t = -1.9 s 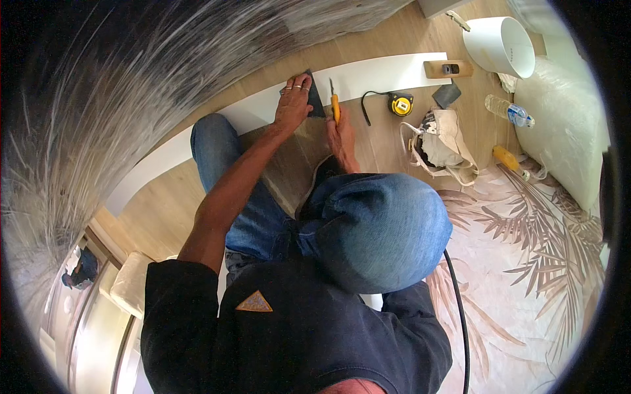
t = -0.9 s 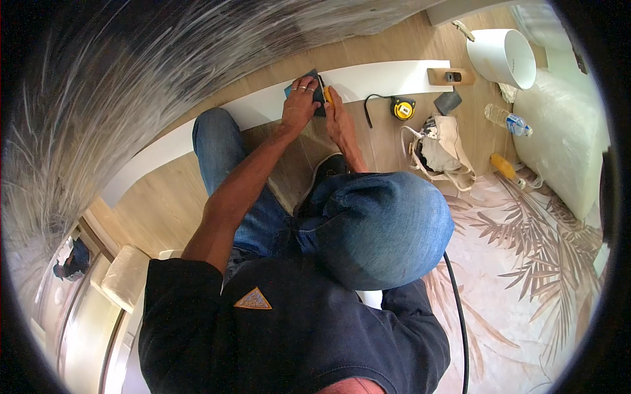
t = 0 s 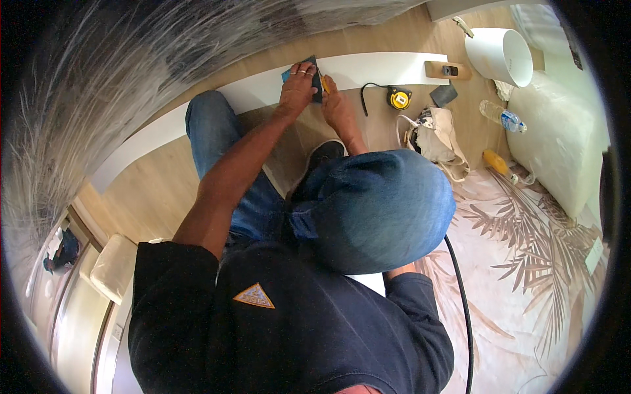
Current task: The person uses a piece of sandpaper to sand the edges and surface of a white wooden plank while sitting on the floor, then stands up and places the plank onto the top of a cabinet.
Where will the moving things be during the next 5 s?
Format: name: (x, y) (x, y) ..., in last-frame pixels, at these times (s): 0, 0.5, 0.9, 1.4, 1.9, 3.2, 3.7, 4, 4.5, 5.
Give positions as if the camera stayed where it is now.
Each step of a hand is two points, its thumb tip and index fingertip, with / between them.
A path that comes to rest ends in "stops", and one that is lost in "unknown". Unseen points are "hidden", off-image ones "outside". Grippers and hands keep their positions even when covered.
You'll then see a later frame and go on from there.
yellow utility knife: (324, 85) (326, 96) (330, 103) (338, 98) (326, 79) (325, 85) (328, 98) (328, 106) (333, 94) (325, 79)
right hand: (324, 93)/(328, 76) (328, 107)/(330, 89) (331, 117)/(331, 97) (335, 109)/(340, 90) (324, 88)/(332, 69) (322, 94)/(328, 74) (328, 108)/(330, 92) (328, 116)/(330, 98) (332, 106)/(337, 89) (325, 88)/(329, 70)

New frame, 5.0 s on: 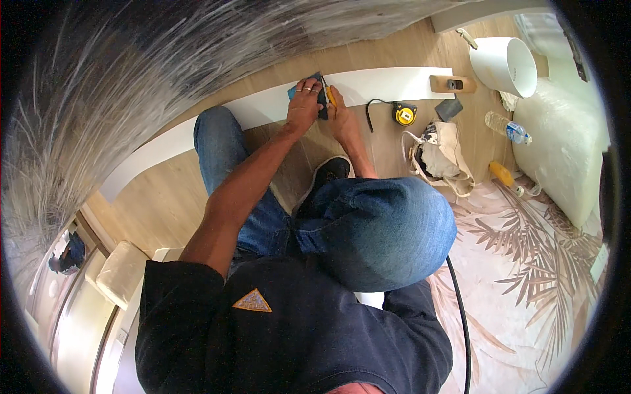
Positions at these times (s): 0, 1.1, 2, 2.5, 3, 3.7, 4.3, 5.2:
yellow utility knife: (330, 96) (333, 110) (339, 117) (330, 96) (331, 101) (333, 125) (378, 126) (336, 100)
dark blue flat scraper: (317, 97) (319, 98) (318, 97) (318, 97) (319, 98) (316, 98) (324, 130) (317, 133)
left hand: (320, 107)/(320, 85) (321, 106)/(320, 84) (320, 108)/(319, 86) (319, 107)/(319, 85) (321, 106)/(319, 84) (317, 105)/(316, 85) (324, 122)/(323, 98) (317, 85)/(314, 81)
right hand: (331, 105)/(334, 87) (333, 122)/(336, 104) (341, 128)/(345, 108) (328, 105)/(335, 85) (329, 109)/(334, 90) (336, 137)/(339, 120) (373, 135)/(384, 121) (336, 110)/(341, 105)

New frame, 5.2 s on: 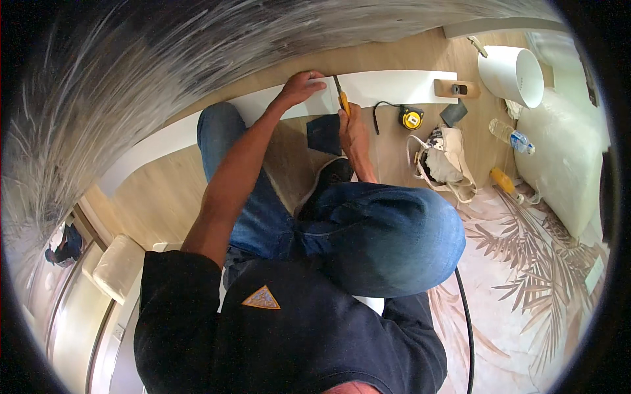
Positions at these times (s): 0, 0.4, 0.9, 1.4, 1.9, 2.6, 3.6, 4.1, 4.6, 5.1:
yellow utility knife: (343, 100) (344, 105) (342, 118) (339, 118) (342, 125) (341, 123) (340, 127) (346, 136) (343, 103) (330, 100)
long white laminate strip: (254, 104) (252, 105) (252, 105) (251, 105) (254, 106) (253, 105) (254, 103) (243, 100) (193, 128) (188, 131)
left hand: (324, 85)/(321, 79) (325, 85)/(321, 81) (330, 85)/(323, 82) (329, 86)/(324, 83) (330, 86)/(326, 82) (329, 86)/(323, 81) (327, 85)/(323, 82) (321, 72)/(320, 71) stops
right hand: (343, 111)/(348, 105) (342, 115)/(347, 110) (343, 131)/(347, 124) (340, 132)/(346, 124) (341, 137)/(347, 132) (341, 139)/(346, 133) (337, 139)/(344, 131) (344, 147)/(351, 142) (345, 117)/(348, 109) (329, 112)/(337, 102)

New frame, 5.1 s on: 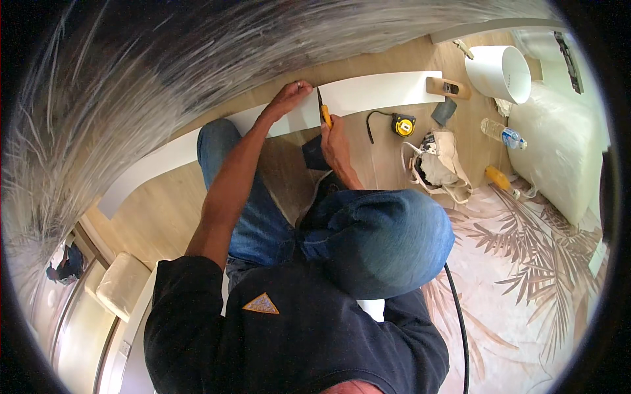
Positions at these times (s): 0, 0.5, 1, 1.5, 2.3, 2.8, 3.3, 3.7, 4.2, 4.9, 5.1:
yellow utility knife: (325, 113) (323, 115) (368, 149) (370, 156) stops
short white laminate piece: (377, 91) (377, 91) (396, 92) (416, 101) (518, 137) (574, 283) hidden hidden hidden hidden hidden
long white laminate strip: (187, 148) (188, 145) (223, 164) stops
left hand: (312, 88)/(311, 93) (310, 86)/(312, 92) (351, 91)/(344, 98) (389, 93)/(383, 79) (374, 78)/(382, 66) (483, 350)/(504, 314) unknown
right hand: (325, 125)/(331, 115) (323, 125)/(329, 120) (365, 161)/(373, 158) (381, 130)/(401, 116) (547, 175)/(545, 155) unknown

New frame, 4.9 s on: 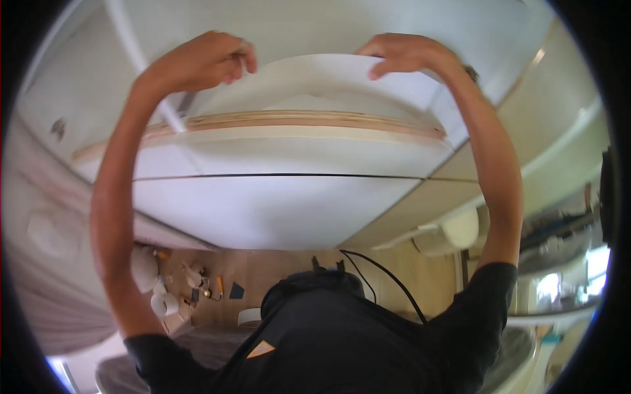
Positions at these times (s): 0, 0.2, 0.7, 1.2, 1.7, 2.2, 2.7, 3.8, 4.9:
short white laminate piece: (315, 77) (330, 97) (339, 107) (325, 109) (326, 115) (318, 118) (320, 113) (313, 110) (321, 109)
left hand: (234, 72)/(247, 68) (256, 90)/(262, 78) (275, 106)/(257, 120) (280, 102)/(250, 120) (273, 136)/(265, 128) (266, 167)/(278, 135) (261, 170)/(271, 123) (253, 168)/(251, 130) (291, 111)/(268, 105)
right hand: (376, 77)/(362, 72) (378, 110)/(370, 108) (401, 113)/(401, 121) (390, 113)/(412, 129) (372, 118)/(399, 132) (340, 117)/(358, 116) (343, 114)/(351, 110) (339, 95)/(342, 107) (361, 118)/(390, 125)

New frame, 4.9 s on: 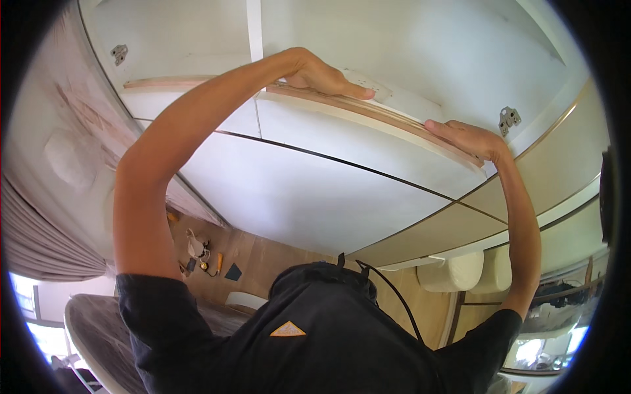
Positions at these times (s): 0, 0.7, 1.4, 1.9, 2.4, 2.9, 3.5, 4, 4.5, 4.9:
short white laminate piece: (394, 109) (411, 88) (290, 218) (255, 277) (178, 269) (150, 257) (125, 253) (127, 264) (200, 300) (202, 294)
left hand: (379, 99)/(348, 95) (372, 72)/(367, 70) (251, 239)/(241, 227) (248, 274)/(231, 264) (178, 282)/(179, 281) (154, 269)/(155, 266) (86, 270)/(84, 278) (111, 270)/(107, 272) (205, 310)/(200, 308) (207, 301)/(204, 299)
right hand: (425, 124)/(440, 141) (443, 91)/(436, 88) (330, 223)/(316, 204) (240, 265)/(224, 265) (177, 251)/(174, 246) (139, 231)/(139, 234) (132, 241)/(136, 248) (169, 249)/(166, 252) (200, 253)/(199, 253) (187, 283)/(184, 284)

